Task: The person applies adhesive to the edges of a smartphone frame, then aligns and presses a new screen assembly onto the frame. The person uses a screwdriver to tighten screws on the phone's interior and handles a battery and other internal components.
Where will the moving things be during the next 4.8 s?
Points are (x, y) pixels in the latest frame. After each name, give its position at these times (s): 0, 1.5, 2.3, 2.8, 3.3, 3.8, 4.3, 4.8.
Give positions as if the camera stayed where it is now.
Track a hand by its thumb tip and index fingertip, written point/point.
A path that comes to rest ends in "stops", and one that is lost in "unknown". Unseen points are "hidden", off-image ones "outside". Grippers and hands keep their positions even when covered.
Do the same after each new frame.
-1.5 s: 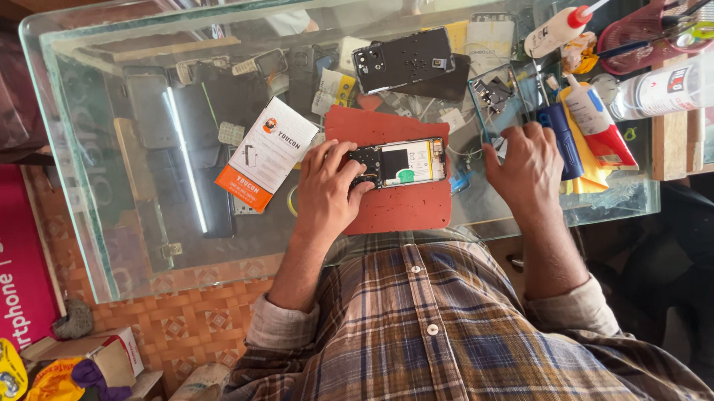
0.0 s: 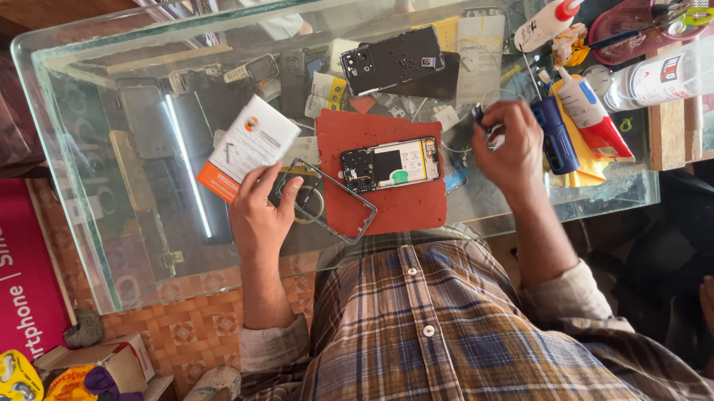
teal phone rim frame: (324, 200) (316, 198) (316, 198) (316, 198) (316, 198) (316, 198) (329, 201) (343, 207)
small black speaker module: (483, 120) (430, 160) stops
left hand: (298, 178)/(278, 165) (426, 187)/(423, 162) (422, 181)/(421, 166) (426, 182)/(422, 166) (424, 180)/(424, 168) (425, 187)/(424, 168) (297, 173)/(285, 163) (300, 192)/(296, 189)
right hand: (478, 127)/(490, 120) (439, 162)/(430, 148) (440, 174)/(436, 149) (439, 175)/(431, 148) (441, 169)/(430, 149) (439, 173)/(432, 147) (456, 143)/(459, 133) (361, 249)/(365, 189)

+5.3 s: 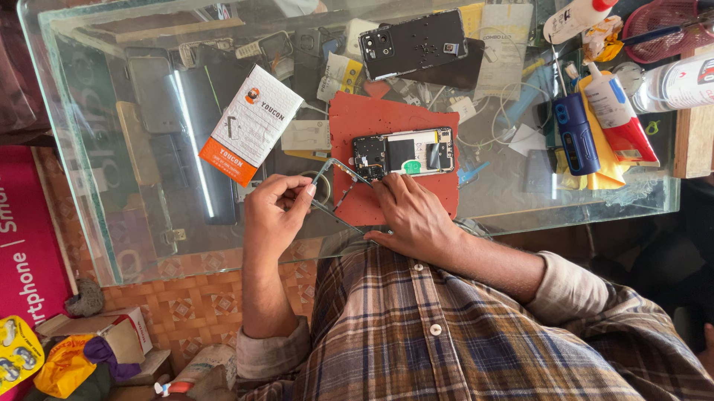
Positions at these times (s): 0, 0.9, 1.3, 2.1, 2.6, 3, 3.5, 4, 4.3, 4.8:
opened smartphone body: (403, 154) (405, 157) (405, 156) (406, 155) (406, 156) (406, 154) (403, 154) (401, 155) (391, 151) (394, 168)
teal phone rim frame: (349, 198) (406, 158) (406, 156) (406, 155) (407, 156) (405, 154) (403, 154) (401, 156) (391, 157) (395, 162)
left hand: (310, 187)/(308, 182) (373, 196)/(347, 139) (370, 187)/(354, 139) (369, 187)/(358, 144) (368, 189)/(357, 143) (368, 188)/(358, 142) (375, 187)/(356, 144) (368, 183)/(360, 138) (376, 174)/(367, 139) (373, 168)/(377, 153)
right hand: (370, 242)/(376, 182) (433, 186)/(421, 120) (427, 185)/(419, 118) (454, 179)/(446, 123) (453, 180)/(448, 124) (448, 178)/(447, 119) (422, 178)/(449, 122) (416, 193)/(413, 146) (423, 157)/(406, 141) (411, 170)/(405, 154)

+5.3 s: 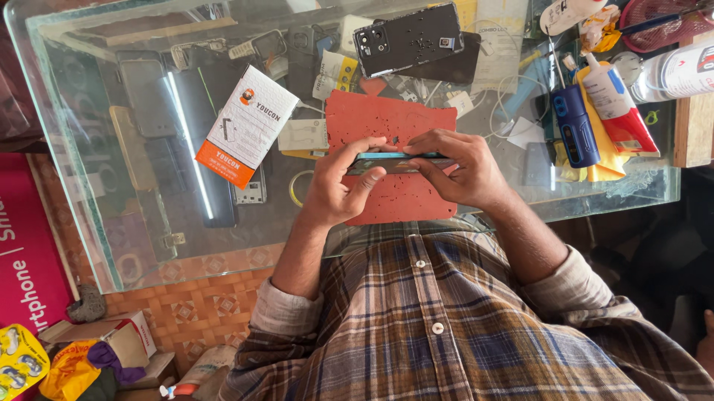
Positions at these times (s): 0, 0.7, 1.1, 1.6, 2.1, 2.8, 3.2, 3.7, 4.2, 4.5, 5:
opened smartphone body: (397, 164) (404, 179) (411, 177) (423, 181) (417, 170) (421, 167) (398, 171) (385, 175) (390, 191) (400, 193) (407, 188)
teal phone rim frame: (396, 156) (404, 176) (411, 175) (424, 180) (419, 169) (423, 166) (398, 170) (385, 173) (389, 190) (400, 193) (409, 186)
left hand: (379, 173)/(377, 146) (397, 187)/(405, 162) (410, 199)/(402, 157) (403, 189)/(411, 173) (397, 187)/(399, 163) (394, 180)/(402, 164) (384, 181)/(385, 164) (386, 188)/(380, 153) (379, 197)/(389, 176) (385, 196)/(399, 176) (395, 200)/(396, 177)
right hand: (415, 164)/(413, 151) (421, 179)/(417, 164) (431, 173)/(434, 165) (428, 183)/(424, 170) (446, 168)/(442, 158) (433, 181)/(433, 155) (416, 175)/(409, 160) (410, 173)/(409, 162) (400, 193)/(405, 179) (410, 189)/(416, 184) (424, 196)/(427, 175)

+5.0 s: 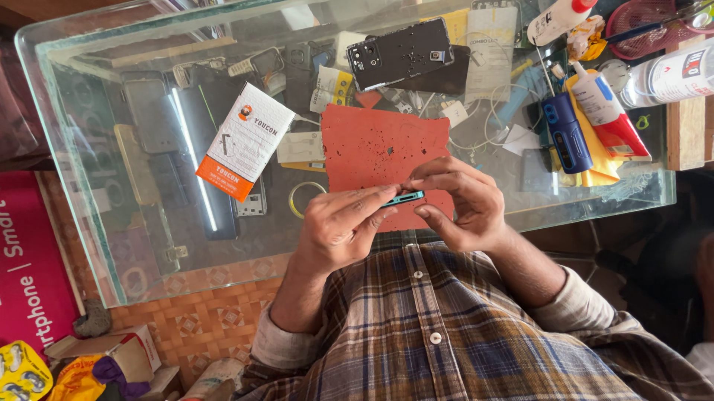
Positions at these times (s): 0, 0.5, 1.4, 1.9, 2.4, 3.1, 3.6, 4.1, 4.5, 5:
opened smartphone body: (402, 199) (408, 194) (412, 192) (401, 162) (407, 173) (408, 179) (407, 169) (409, 170) (419, 171) (421, 170)
teal phone rim frame: (404, 197) (410, 193) (410, 190) (400, 152) (408, 172) (409, 177) (407, 168) (409, 169) (419, 169) (422, 168)
left hand: (390, 211)/(390, 189) (407, 217)/(398, 179) (403, 198)/(401, 180) (369, 180)/(369, 166) (369, 196)/(365, 178) (371, 194)/(371, 178) (396, 181)/(392, 163) (393, 176)/(398, 167) (409, 182)/(410, 159) (412, 176)/(409, 163)
right hand: (419, 206)/(420, 186) (431, 192)/(434, 182) (423, 194)/(424, 183) (462, 147)/(459, 136) (452, 166)/(457, 149) (441, 179)/(437, 163) (422, 174)/(423, 163) (420, 174)/(420, 165) (432, 175)/(433, 161) (432, 174)/(430, 160)

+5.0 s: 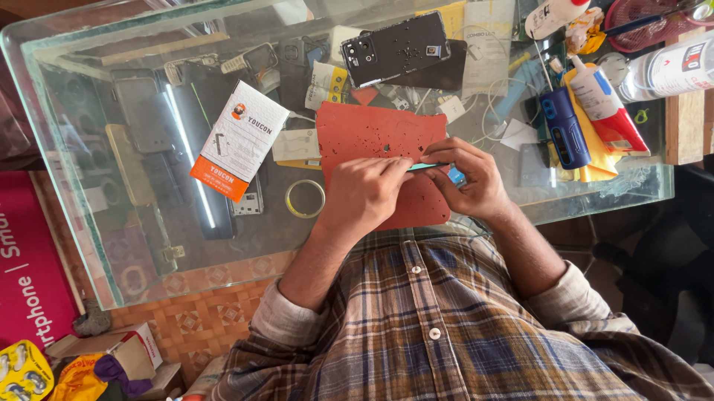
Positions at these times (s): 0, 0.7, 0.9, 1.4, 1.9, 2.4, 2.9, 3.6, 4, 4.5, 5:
opened smartphone body: (418, 168) (392, 189) (397, 194) (385, 181) (375, 190) (376, 194) (400, 174) (405, 186) (423, 187) (424, 197) (415, 204)
teal phone rim frame: (419, 166) (392, 179) (397, 190) (390, 168) (380, 170) (380, 178) (400, 174) (405, 186) (423, 186) (424, 193) (419, 204)
left hand: (409, 174)/(406, 161) (353, 195)/(335, 174) (354, 203)/(340, 183) (334, 180)/(321, 146) (367, 175)/(335, 152) (375, 186)/(339, 165) (304, 229)/(338, 146) (357, 169)/(374, 158) (339, 183)/(349, 151) (406, 210)/(402, 197) (392, 203)/(397, 187)
right hand: (429, 172)/(427, 158) (433, 187)/(433, 175) (437, 195)/(440, 182) (427, 190)/(436, 173) (414, 205)/(409, 179) (415, 211)/(429, 169) (433, 175)/(443, 184) (441, 187)/(443, 176) (430, 196)/(441, 178) (421, 208)/(433, 169) (421, 207)/(433, 185)

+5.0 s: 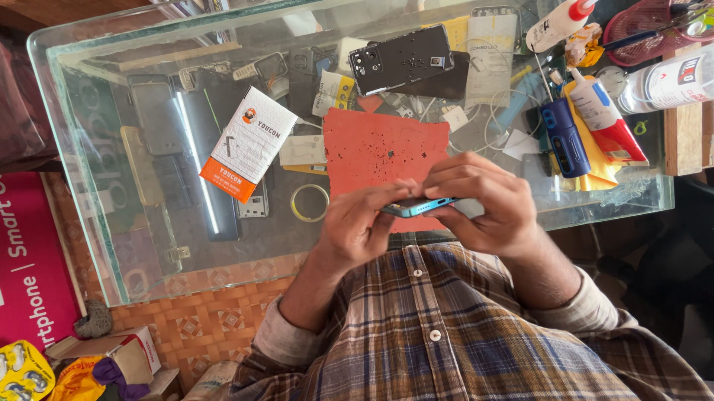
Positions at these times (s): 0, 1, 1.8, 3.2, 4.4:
opened smartphone body: (417, 207) (382, 172) (384, 183) stops
teal phone rim frame: (422, 207) (382, 172) (384, 183) stops
blue electric screwdriver: (564, 137) (555, 123) (480, 218) (466, 230) (464, 228)
left hand: (395, 207)/(400, 191) (414, 202)/(404, 173) (418, 198)/(403, 170) (410, 201)/(425, 177) (412, 201)/(428, 176)
right hand: (423, 210)/(435, 189) (534, 142)/(576, 114) (466, 226)/(484, 203) (456, 238)/(474, 205) (455, 237)/(474, 204)

